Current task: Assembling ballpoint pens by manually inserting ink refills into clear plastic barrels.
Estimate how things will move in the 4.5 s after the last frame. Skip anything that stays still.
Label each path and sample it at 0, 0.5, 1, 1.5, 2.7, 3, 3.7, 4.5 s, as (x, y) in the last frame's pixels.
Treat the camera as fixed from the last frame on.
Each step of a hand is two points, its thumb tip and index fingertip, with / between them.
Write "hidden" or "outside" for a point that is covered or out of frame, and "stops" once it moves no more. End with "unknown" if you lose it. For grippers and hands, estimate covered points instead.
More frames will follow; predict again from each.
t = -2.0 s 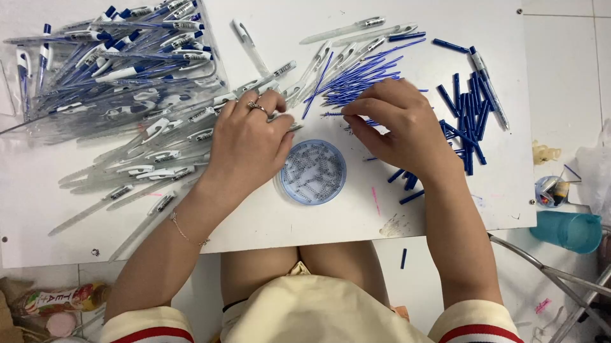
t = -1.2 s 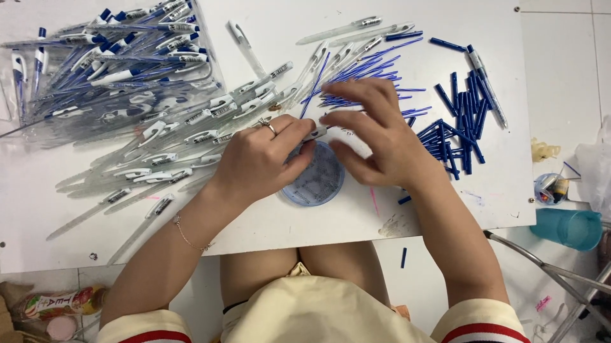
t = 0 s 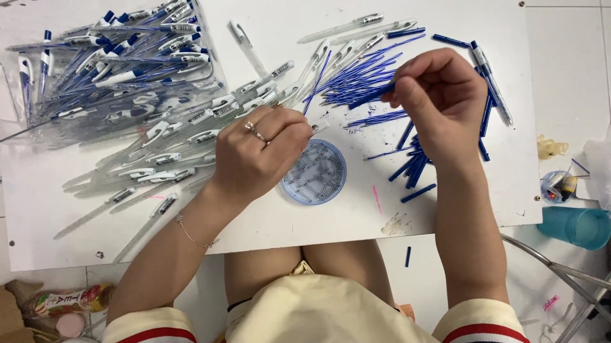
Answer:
clear pen barrel with white clip: (313, 129) (310, 131) (311, 128) (310, 129) hidden hidden (165, 46) (165, 46)
dark blue pen plunger: (372, 95) (352, 116) (354, 120) (347, 126) hidden hidden (209, 64) (209, 64)
left hand: (303, 121)/(304, 133) (305, 123)/(308, 137) (304, 122)/(305, 137) (305, 123)/(302, 133) (167, 34)/(170, 20) (167, 59)/(180, 29) (272, 133)/(269, 131) (286, 146)/(300, 137)
right hand: (400, 87)/(406, 74) (379, 115)/(389, 104) (382, 121)/(393, 112) (364, 133)/(370, 123) (337, 120)/(339, 100) (342, 115)/(336, 107) (360, 106)/(357, 98) (348, 132)/(332, 123)

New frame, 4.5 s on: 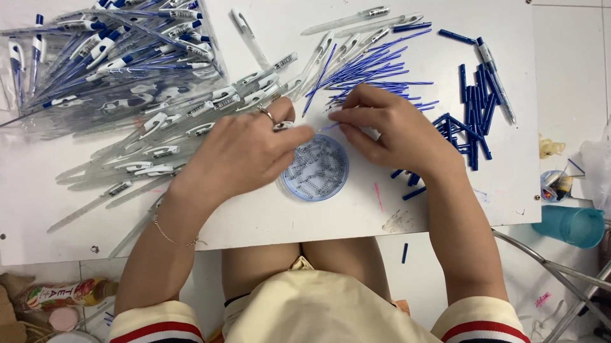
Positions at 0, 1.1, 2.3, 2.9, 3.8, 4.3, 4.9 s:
clear pen barrel with white clip: (282, 126) hidden hidden (304, 127) (295, 126) (302, 118) (302, 112)
thin blue ink refill: (336, 125) (343, 113) (326, 120) (325, 122) (323, 114) hidden hidden
dark blue pen plunger: hidden hidden hidden hidden hidden (430, 35) (340, 107)
left hand: (287, 142)/(301, 132) (298, 115)/(300, 112) (312, 135)/(315, 100) (316, 139)/(320, 94) (301, 133)/(310, 113) (313, 119)/(307, 107) (298, 105)/(304, 101)
right hand: (350, 128)/(334, 119) (361, 116)/(351, 110) (342, 115)/(335, 118) (335, 136)/(321, 134) (458, 73)/(460, 72) (433, 42)/(429, 18) (361, 103)/(355, 100)

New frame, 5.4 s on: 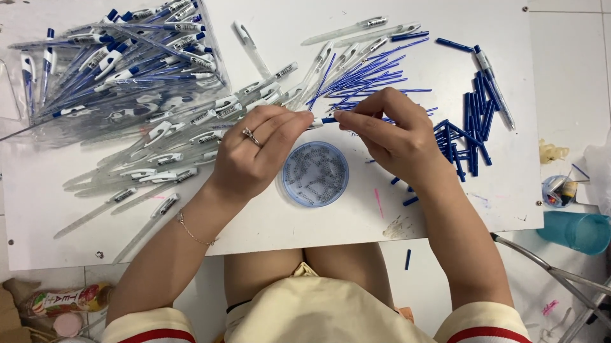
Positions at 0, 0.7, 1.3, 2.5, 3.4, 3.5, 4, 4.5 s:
clear pen barrel with white clip: (311, 123) (312, 131) (170, 37) hidden hidden hidden hidden hidden
dark blue pen plunger: (329, 120) (333, 132) (211, 42) hidden hidden hidden hidden hidden
clear pen barrel with white clip: hidden hidden hidden (265, 167) (297, 146) (299, 148) (304, 150) hidden
left hand: (309, 121)/(314, 117) (308, 123)/(318, 118) (189, 25)/(189, 22) (271, 122)/(273, 119) (311, 162)/(308, 158) (305, 167)/(304, 161) (303, 174)/(312, 166) (311, 158)/(319, 153)
right hand: (350, 114)/(337, 116) (333, 131)/(325, 117) (325, 120)/(324, 98) (373, 100)/(368, 94) (357, 161)/(358, 158) (355, 163)/(356, 159) (356, 163)/(357, 159) (364, 159)/(362, 153)

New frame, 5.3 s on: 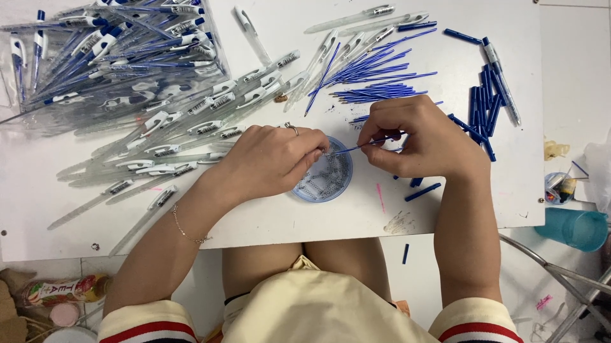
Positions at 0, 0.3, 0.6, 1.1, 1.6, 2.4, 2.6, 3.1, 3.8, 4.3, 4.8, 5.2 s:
clear pen barrel with white clip: hidden hidden hidden (296, 155) (291, 155) (270, 133) (268, 131) (275, 134) hidden hidden hidden hidden
thin blue ink refill: (368, 145) (369, 143) (367, 143) (364, 126) (347, 143) (344, 127) (342, 110) (334, 118) (329, 124) (326, 124) (325, 112) (324, 101)
left hand: (318, 146)/(321, 151) (316, 150)/(319, 153) (323, 150)/(321, 148) (326, 171)/(313, 167) (329, 174)/(319, 164) (303, 120)/(309, 124) (302, 117)/(307, 121) (308, 121)/(310, 127) (327, 139)/(312, 109) (316, 126)/(315, 113) (322, 125)/(321, 113) (308, 105)/(305, 97)
right hand: (368, 152)/(363, 143) (369, 152)/(364, 142) (372, 148)/(367, 141) (360, 148)/(357, 126) (332, 158)/(328, 152) (350, 123)/(332, 124) (362, 107)/(341, 104) (357, 115)/(338, 118) (350, 117)/(336, 123) (346, 117)/(332, 122) (337, 127)/(323, 124) (371, 98)/(362, 75)

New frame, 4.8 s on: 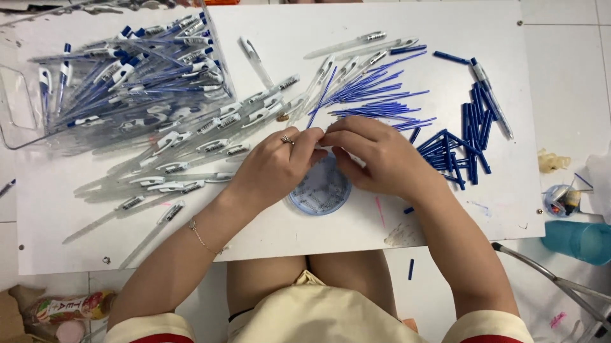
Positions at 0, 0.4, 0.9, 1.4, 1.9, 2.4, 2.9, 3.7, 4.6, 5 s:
clear pen barrel with white clip: hidden hidden (291, 138) (299, 133) (302, 138) (306, 130) (311, 121) (312, 124) (303, 133) (326, 144)
dark blue pen plunger: (452, 58) (452, 58) (452, 58) (452, 58) (452, 58) (422, 78) (407, 79) (341, 127) (342, 132) (342, 144)
left hand: (322, 145)/(320, 134) (309, 127)/(306, 121) (307, 139)/(307, 124) (300, 140)/(304, 120) (298, 139)/(304, 125) (292, 148)/(309, 135) (304, 132)/(312, 113) (303, 122)/(310, 118) (306, 131)/(318, 132) (318, 140)/(321, 143)
right hand: (336, 146)/(322, 144) (367, 119)/(358, 100) (383, 121)/(378, 111) (447, 106)/(433, 75) (459, 85)/(464, 49) (430, 86)/(425, 74) (402, 90)/(417, 53) (362, 131)/(364, 126) (357, 137)/(356, 135) (338, 147)/(335, 135)

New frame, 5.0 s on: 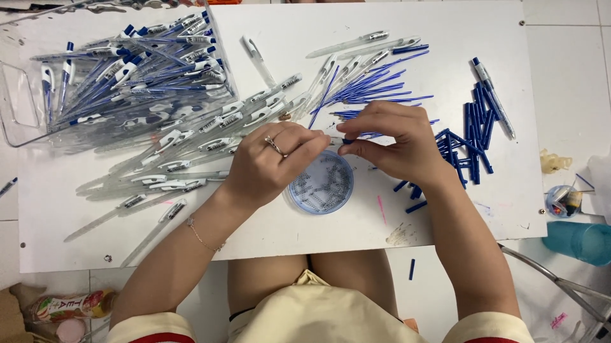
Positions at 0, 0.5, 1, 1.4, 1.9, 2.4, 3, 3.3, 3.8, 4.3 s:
clear pen barrel with white clip: (329, 140) (318, 122) hidden hidden hidden hidden hidden hidden hidden hidden
dark blue pen plunger: (347, 141) (333, 122) hidden hidden hidden hidden hidden hidden hidden hidden
thin blue ink refill: hidden hidden hidden hidden hidden (344, 140) (335, 141) (331, 142) (324, 143) (385, 77)
left hand: (321, 136)/(325, 139) (305, 118)/(310, 122) (186, 76)/(187, 47) (312, 154)/(307, 145) (320, 183)/(318, 177) (308, 162)/(298, 173) (314, 146)/(307, 153) (313, 142)/(306, 146) (324, 151)/(313, 145) (266, 122)/(270, 108)
right hand: (342, 143)/(339, 131) (339, 137)/(335, 106) (366, 118)/(361, 109) (370, 112)/(366, 108) (365, 114)/(359, 112) (350, 139)/(341, 137) (356, 146)/(317, 140) (361, 143)/(321, 135) (344, 141)/(323, 142) (379, 90)/(371, 88)

